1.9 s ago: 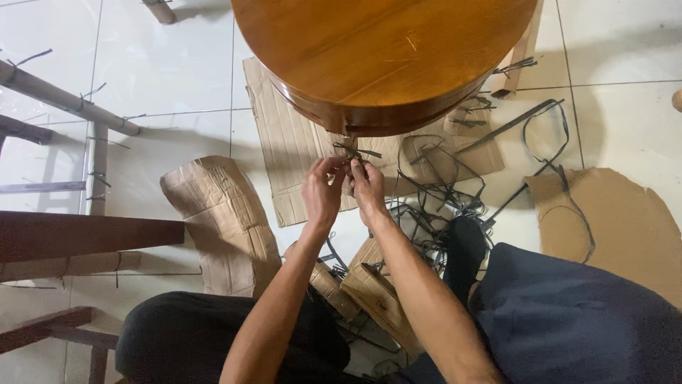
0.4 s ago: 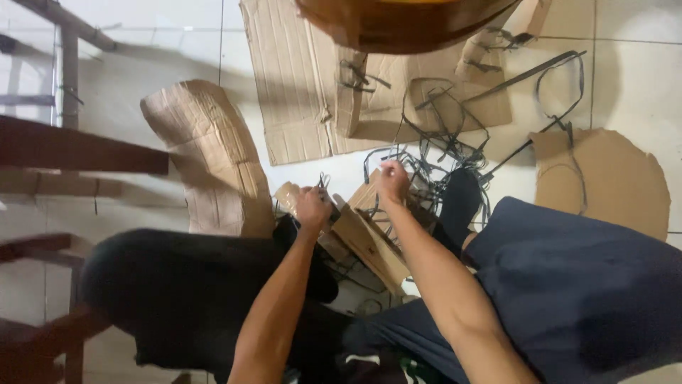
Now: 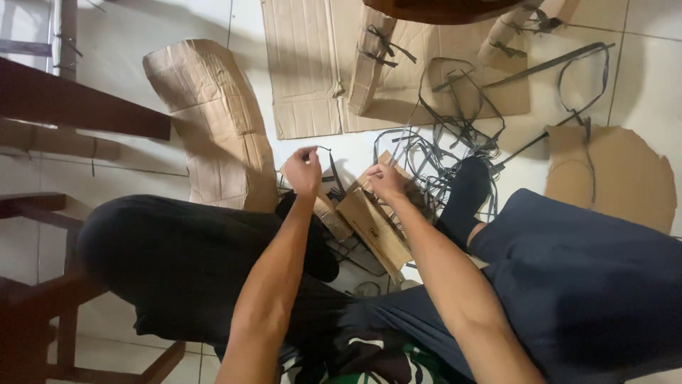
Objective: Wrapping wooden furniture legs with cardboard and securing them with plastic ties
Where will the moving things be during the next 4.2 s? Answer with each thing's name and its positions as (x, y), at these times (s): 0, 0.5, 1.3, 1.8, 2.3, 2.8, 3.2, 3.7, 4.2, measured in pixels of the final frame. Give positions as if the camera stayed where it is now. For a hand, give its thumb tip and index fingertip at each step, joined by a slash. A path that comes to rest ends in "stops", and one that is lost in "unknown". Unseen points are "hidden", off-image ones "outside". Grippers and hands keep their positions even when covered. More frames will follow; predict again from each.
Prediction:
black plastic tie strip: (331, 163) (306, 155) (323, 175) (313, 172) (296, 158) stops
thin bent black plastic tie: (453, 80) (453, 80) (453, 80) (453, 80) (453, 80) (453, 80) (457, 79) (591, 72) hidden
rolled cardboard sleeve: (325, 211) (325, 211) (325, 211) (325, 211) (308, 191) (305, 194) (310, 194) (308, 192) (314, 195)
folded cardboard piece: (375, 229) (375, 229) (375, 229) (375, 229) (382, 238) (381, 244) (385, 247) (383, 243) (391, 254)
left hand: (313, 153)/(316, 151) (286, 119)/(287, 108) (309, 163)/(302, 156) (287, 141)/(304, 142) (338, 188)/(337, 189) (342, 216)/(339, 209) (345, 215)/(344, 211) (347, 210)/(343, 204) (388, 171)/(373, 155)
right hand: (371, 178)/(365, 176) (387, 167)/(382, 169) (352, 192)/(353, 189) (335, 172)/(335, 174) (419, 133)/(416, 134) (497, 101)/(501, 93) (456, 76)/(458, 70) outside/(666, 53) (584, 64)/(564, 66)

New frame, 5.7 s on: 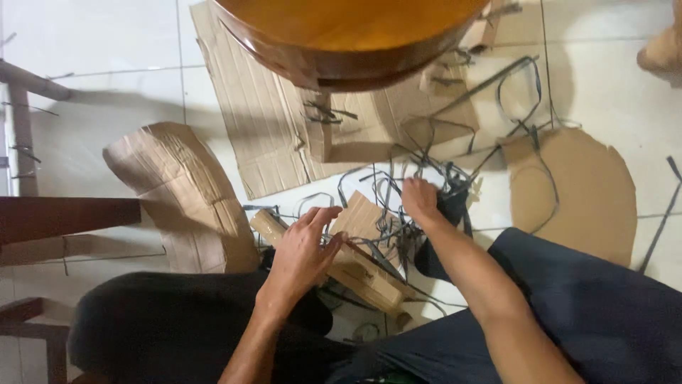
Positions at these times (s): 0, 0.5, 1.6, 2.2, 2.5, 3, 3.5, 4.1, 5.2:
black plastic tie strip: (410, 171) (341, 174) (376, 110) (330, 135) (333, 143) (327, 127) (307, 132) (301, 145) (313, 153)
left hand: (342, 233)/(340, 210) (313, 199)/(310, 184) (287, 146)/(284, 132) (314, 141)/(315, 141) (292, 145)/(302, 149) (304, 120)/(309, 93) (304, 141)/(302, 153) (292, 164)/(296, 164) (325, 168)/(324, 172)
right hand: (406, 184)/(408, 185) (346, 167)/(347, 169) (387, 111)/(390, 111) (350, 137)/(348, 139) (358, 150)/(357, 148) (340, 117)/(336, 119) (350, 138)/(346, 142) (341, 157)/(342, 159) (322, 149)/(315, 147)

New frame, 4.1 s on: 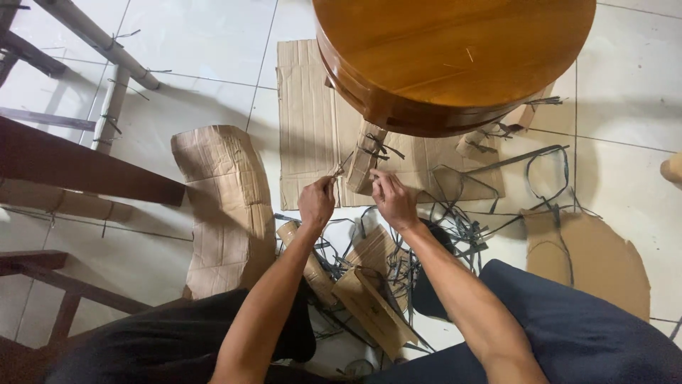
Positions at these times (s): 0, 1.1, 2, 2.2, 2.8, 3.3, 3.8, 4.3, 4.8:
black plastic tie strip: (343, 166) (352, 174) (355, 169) (356, 170) (357, 175) (357, 171) (354, 169) (359, 171) (361, 170)
left hand: (332, 181)/(334, 182) (361, 190)/(359, 193) (352, 172)/(355, 165) (355, 170)/(354, 165) (354, 183)/(357, 182) (350, 164)/(349, 166) (352, 159)/(346, 157) (355, 170)/(353, 172) (356, 175)/(358, 168)
right hand: (376, 183)/(376, 186) (361, 173)/(355, 170) (358, 175)/(355, 171) (358, 176)/(354, 171) (367, 177)/(360, 171) (366, 175)/(366, 177) (360, 173)/(361, 174) (365, 168)/(361, 172) (367, 174)/(368, 172)

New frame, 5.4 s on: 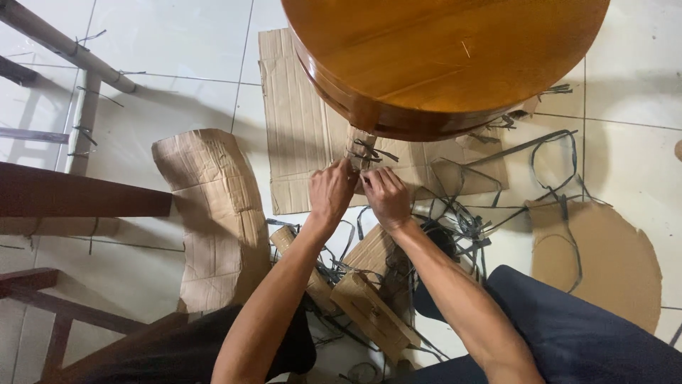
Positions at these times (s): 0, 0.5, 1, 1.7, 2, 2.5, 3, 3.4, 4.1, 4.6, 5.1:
left hand: (351, 174)/(347, 175) (350, 173)/(346, 178) (362, 171)/(361, 175) (335, 168)/(336, 170) (343, 169)/(345, 175) (336, 165)/(339, 170) (357, 170)/(354, 171) stops
right hand: (363, 176)/(366, 177) (360, 175)/(364, 177) (362, 175)/(365, 177) (384, 165)/(380, 168) (395, 164)/(390, 167) (372, 172)/(368, 181) (375, 165)/(366, 172) (370, 175)/(359, 179) (377, 175)/(374, 174) (361, 174)/(363, 167) (364, 169)/(367, 170)

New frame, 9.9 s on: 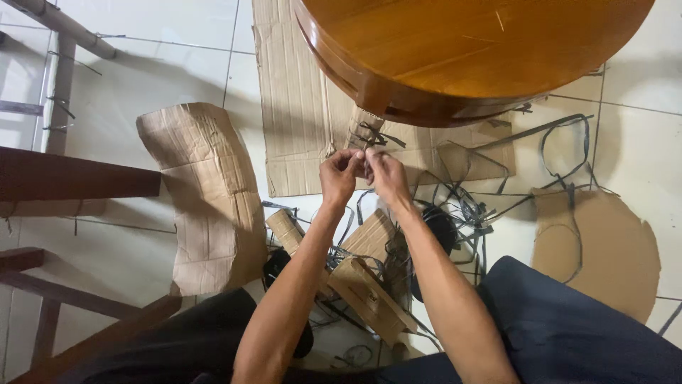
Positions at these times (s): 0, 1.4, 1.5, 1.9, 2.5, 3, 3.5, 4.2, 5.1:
black plastic tie strip: (364, 156) (366, 135) stops
long looped black plastic tie: hidden (340, 211) (340, 211) (340, 211) (320, 230) (281, 167) (288, 172) stops
short black plastic tie: hidden hidden hidden hidden hidden hidden (294, 251) (320, 180) (446, 146)
left hand: (365, 154)/(363, 154) (327, 204)/(322, 199) (327, 224)/(321, 216) (334, 217)/(330, 215) (314, 179)/(315, 188) (284, 208)/(264, 193) (294, 265)/(292, 258) (276, 182)/(271, 189) (335, 231)/(335, 230)
right hand: (368, 156)/(365, 167) (409, 195)/(408, 194) (406, 198)/(406, 199) (374, 207)/(375, 193) (342, 198)/(337, 187) (347, 223)/(348, 225) (292, 259)/(295, 254) (371, 165)/(367, 177) (409, 199)/(406, 200)

